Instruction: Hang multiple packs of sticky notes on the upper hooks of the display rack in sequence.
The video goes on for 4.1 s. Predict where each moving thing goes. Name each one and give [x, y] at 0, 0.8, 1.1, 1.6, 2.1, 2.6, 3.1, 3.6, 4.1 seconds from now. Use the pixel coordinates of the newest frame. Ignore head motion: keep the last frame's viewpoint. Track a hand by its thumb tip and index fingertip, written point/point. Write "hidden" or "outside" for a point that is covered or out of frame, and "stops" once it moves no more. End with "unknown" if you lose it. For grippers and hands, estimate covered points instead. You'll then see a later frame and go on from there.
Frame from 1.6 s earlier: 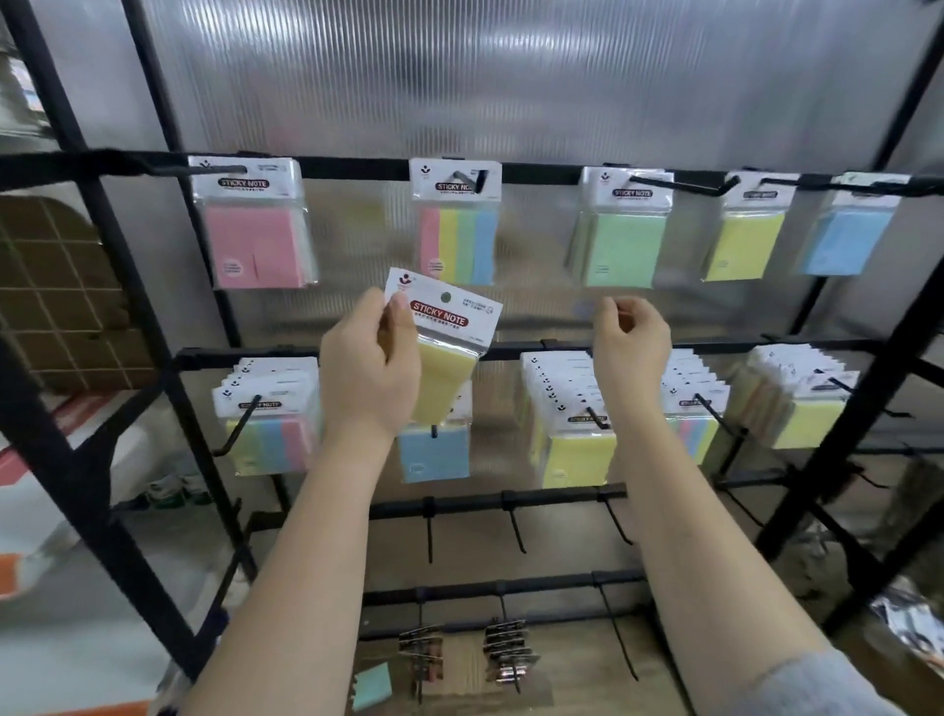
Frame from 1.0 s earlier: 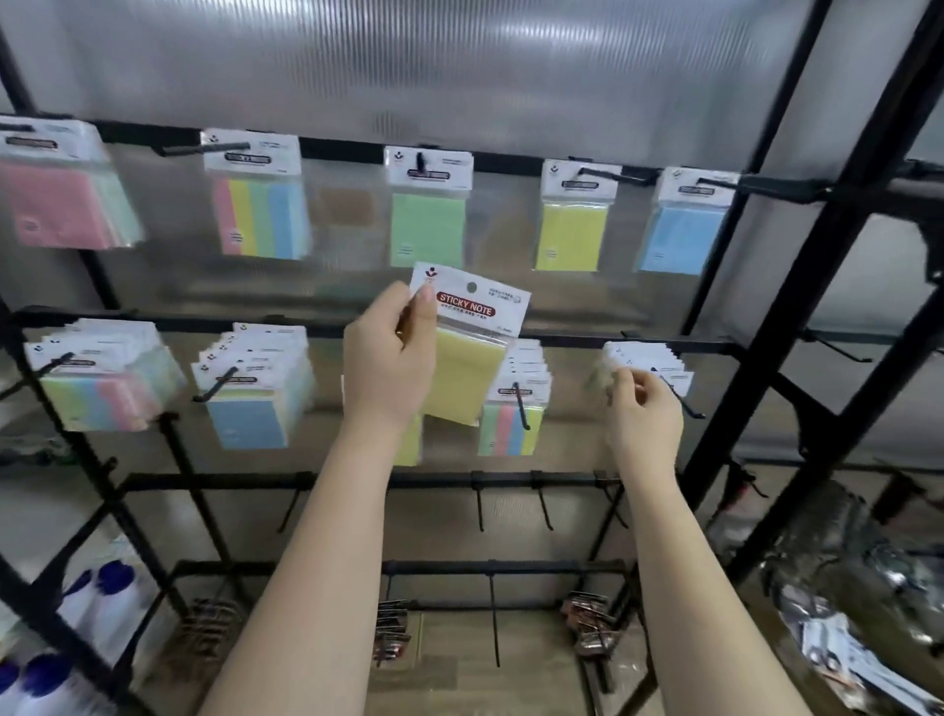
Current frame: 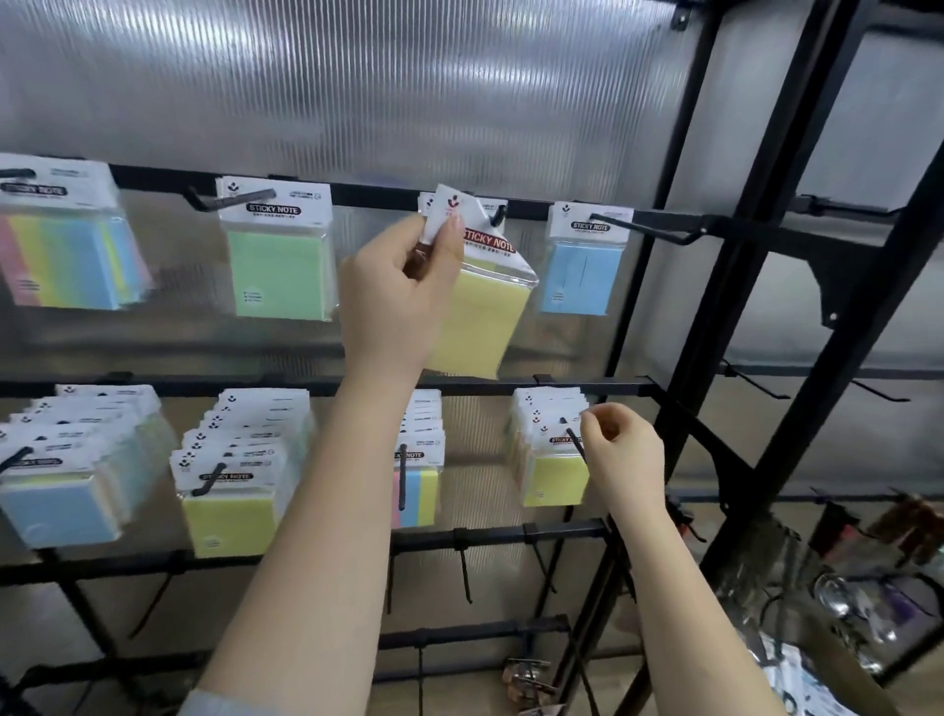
yellow sticky note pack: [475, 288] [490, 277] [484, 280] [489, 277] [477, 281] [464, 266] [462, 256] [452, 254] [452, 254]
left hand: [452, 215]/[442, 277] [466, 204]/[449, 270] [457, 210]/[441, 279] [457, 206]/[446, 272] [459, 211]/[446, 264] [463, 195]/[443, 210] [456, 198]/[428, 194] [421, 251]/[400, 240] [392, 386]/[398, 387]
right hand: [590, 412]/[579, 416] [583, 408]/[572, 408] [583, 409]/[573, 407] [578, 419]/[566, 418] [579, 420]/[564, 419] [576, 411]/[566, 410] [580, 403]/[568, 401] [598, 412]/[590, 399] [597, 439]/[605, 438]

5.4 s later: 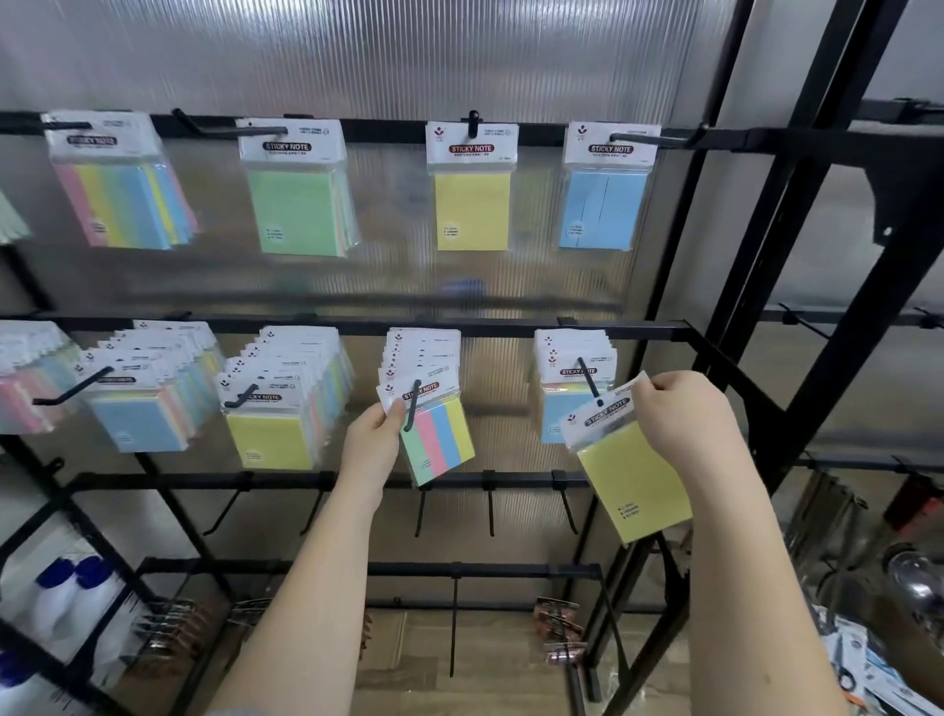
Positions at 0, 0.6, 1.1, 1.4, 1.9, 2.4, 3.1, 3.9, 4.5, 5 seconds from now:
yellow sticky note pack: [631, 459] [603, 397] [544, 340] [511, 284] [477, 190] [475, 207] [474, 191] stops
multicolor striped sticky note pack: [429, 428] [393, 463] [349, 421] [316, 369] [314, 352] [311, 339] [301, 335] [214, 312] [25, 385] outside
left hand: [398, 398]/[415, 405] [379, 402]/[389, 423] [334, 360]/[333, 398] [285, 306]/[287, 353] [280, 290]/[288, 337] [269, 276]/[276, 322] [259, 272]/[264, 321] [194, 254]/[167, 303] outside outside
right hand: [648, 376]/[657, 413] [633, 326]/[617, 362] [568, 282]/[553, 293] [545, 223]/[527, 245] [512, 106]/[522, 160] [505, 131]/[505, 179] [487, 137]/[501, 142] [483, 262]/[455, 264] [333, 384]/[366, 352] [237, 378]/[275, 350]

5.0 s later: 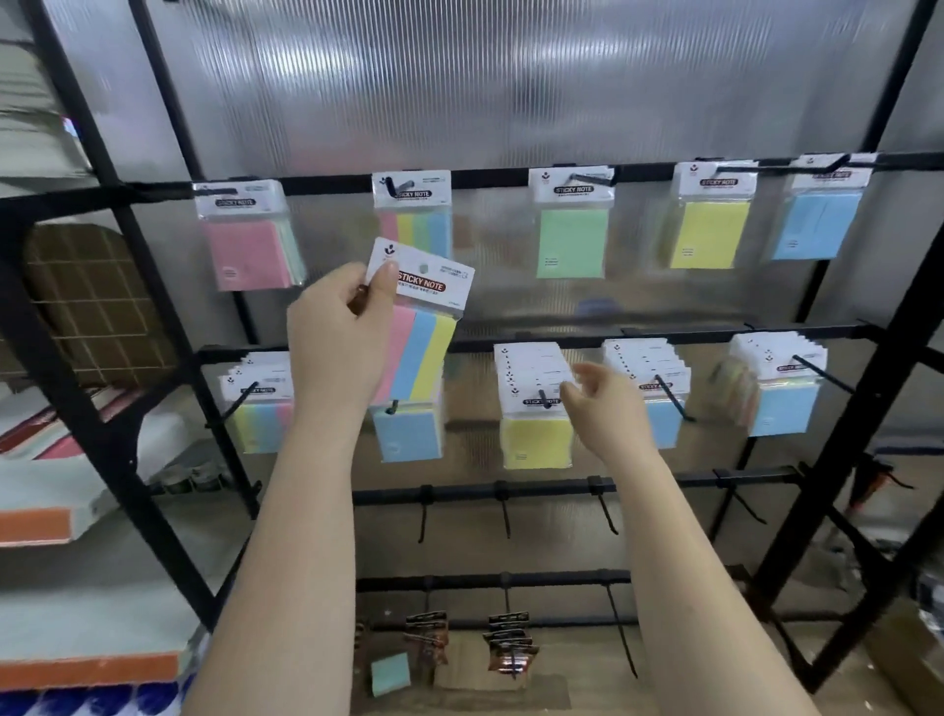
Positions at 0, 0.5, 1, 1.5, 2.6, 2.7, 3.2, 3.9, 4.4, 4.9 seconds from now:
multicolor striped sticky note pack: [413, 323] [379, 237] [392, 237] [409, 232] stops
yellow sticky note pack: [535, 430] [535, 430] [535, 430] [535, 430] [538, 431] [539, 432] [540, 446] [551, 426] [531, 411] [524, 402]
blue sticky note pack: [409, 430] [409, 430] [409, 430] [409, 430] [409, 430] [409, 430] [409, 421] [419, 421] [394, 436] [361, 440]
left hand: [384, 259]/[373, 314] [350, 176]/[341, 230] [362, 180]/[351, 227] [392, 188]/[368, 225] [386, 279]/[379, 285] [380, 301]/[376, 307] [367, 375]/[366, 376] [391, 412]/[398, 418] [365, 391]/[379, 414] [367, 373]/[350, 403]
right hand: [568, 381]/[575, 358] [540, 376]/[554, 354] [548, 373]/[557, 354] [544, 366]/[556, 347] [575, 394]/[582, 384] [569, 405]/[578, 399] [564, 411]/[566, 434] [572, 378]/[563, 400] [551, 354]/[555, 400] [540, 352]/[538, 401]

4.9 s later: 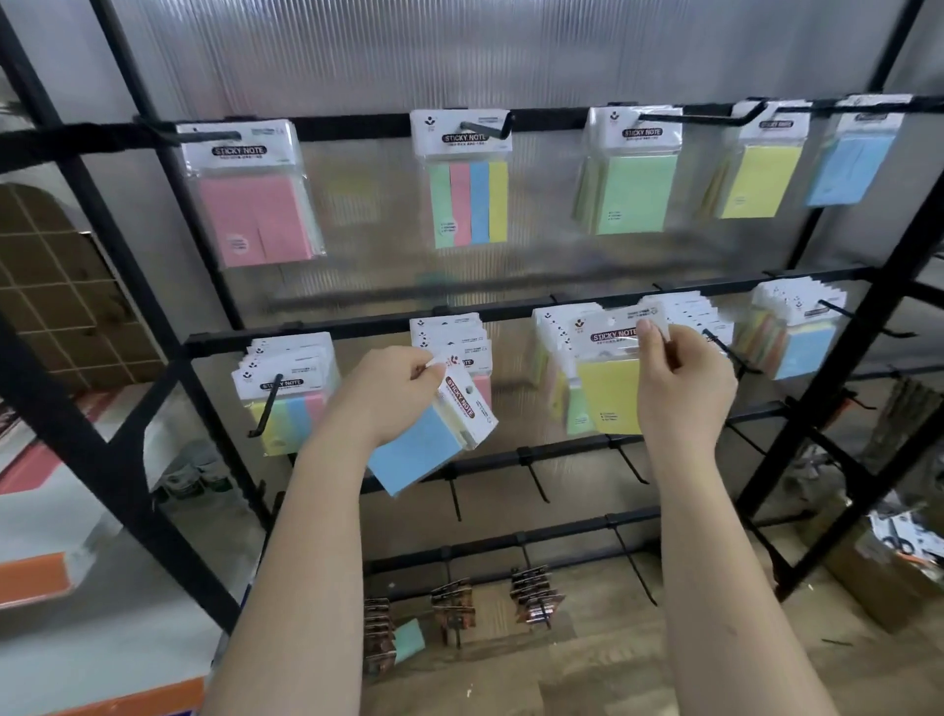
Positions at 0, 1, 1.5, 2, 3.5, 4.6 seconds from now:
yellow sticky note pack: [617, 372] outside outside outside [786, 160] [788, 159]
blue sticky note pack: [431, 430] [735, 365] [829, 345] [797, 330] [757, 298] outside
left hand: [440, 355]/[420, 390] [713, 300]/[702, 338] [775, 278]/[786, 319] [747, 268]/[750, 306] [711, 246]/[696, 285] outside
right hand: [652, 318]/[673, 372] outside outside outside [800, 112]/[815, 120] [863, 320]/[838, 311]

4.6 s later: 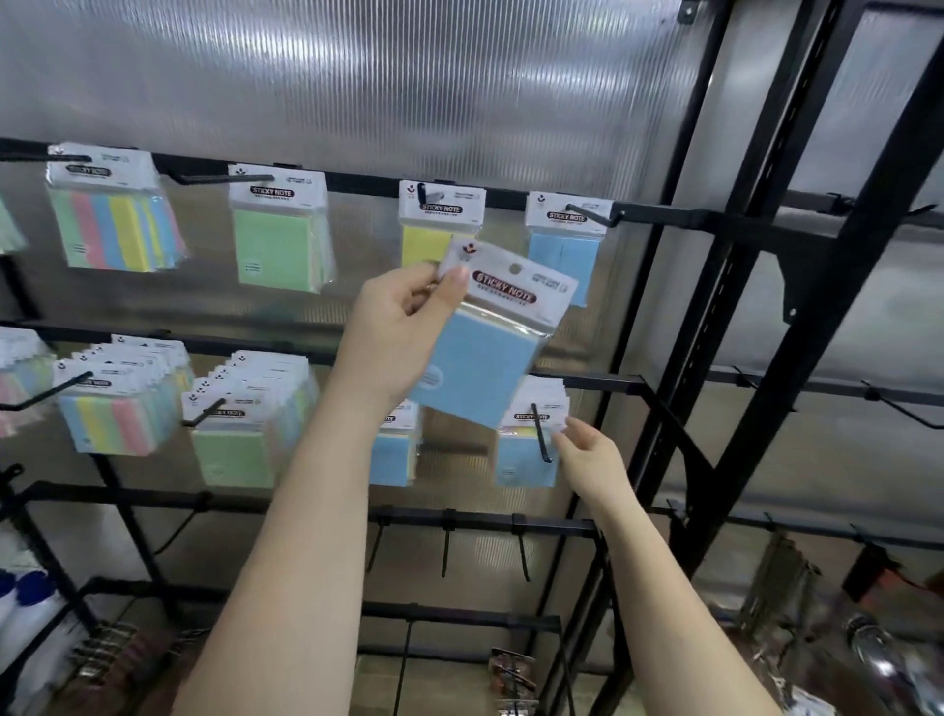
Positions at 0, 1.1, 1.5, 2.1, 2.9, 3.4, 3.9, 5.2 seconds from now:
blue sticky note pack: hidden [679, 281] [614, 253] [601, 252] [532, 267] stops
blue sticky note pack: [528, 447] [528, 447] [528, 447] [528, 447] [524, 458] [534, 500] [533, 496] [521, 448]
blue sticky note pack: [391, 447] [391, 447] [391, 447] [391, 447] [391, 447] [391, 447] [379, 444] [331, 508]
left hand: [461, 265]/[471, 305] [576, 216]/[543, 268] [557, 209]/[543, 237] [534, 229]/[522, 239] [385, 354]/[389, 361] [336, 415]/[344, 403] [345, 434]/[340, 425] [331, 431]/[322, 469]
right hand: [555, 434]/[553, 419] [564, 433]/[577, 417] [562, 430]/[570, 414] [559, 427]/[560, 416] [549, 435]/[536, 447] [573, 459]/[565, 490] [577, 460]/[567, 495] [567, 403]/[541, 424]

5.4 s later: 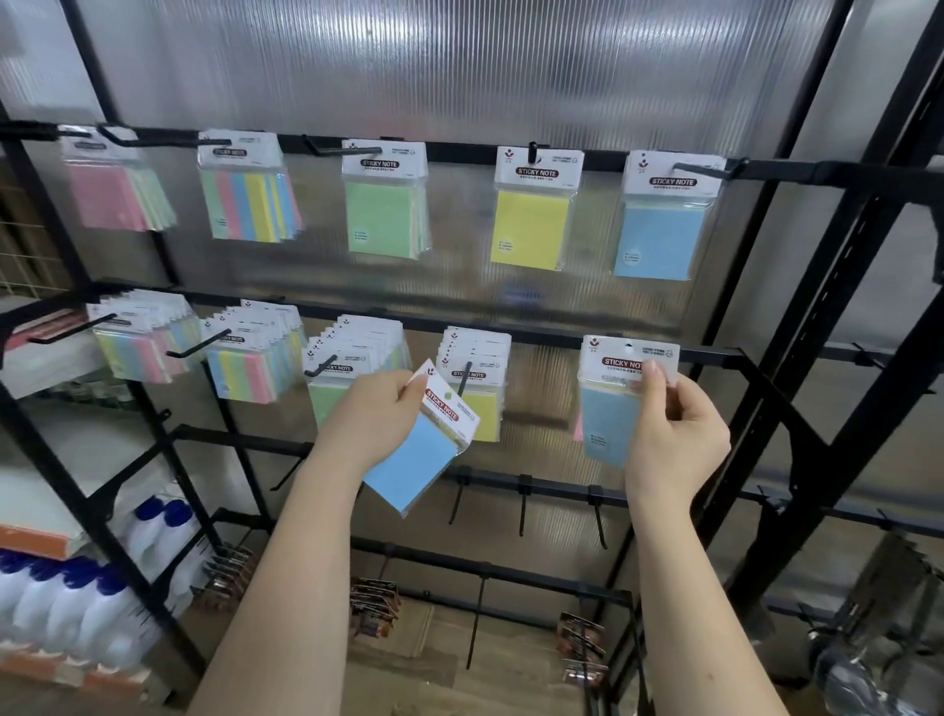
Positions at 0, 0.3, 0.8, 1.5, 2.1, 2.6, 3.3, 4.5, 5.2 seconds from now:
blue sticky note pack: [619, 402] [646, 357] [716, 239] [688, 229] [669, 212] [669, 210] [677, 200] hidden hidden
blue sticky note pack: [417, 438] [422, 411] [451, 375] [470, 352] [493, 330] [509, 320] [629, 302] [681, 228] [670, 217]
left hand: [420, 370]/[422, 405] [416, 342]/[407, 377] [440, 307]/[428, 352] [451, 286]/[452, 331] [476, 265]/[467, 311] [489, 258]/[477, 309] [610, 237]/[620, 244] [681, 166]/[671, 192] [668, 166]/[635, 168]
right hand: [659, 363]/[635, 378] [680, 313]/[666, 325] [757, 180]/[749, 201] [723, 177]/[713, 201] [688, 166]/[700, 188] [714, 187]/[724, 186] [661, 363]/[664, 350] [651, 388]/[649, 373] [655, 387]/[658, 366]

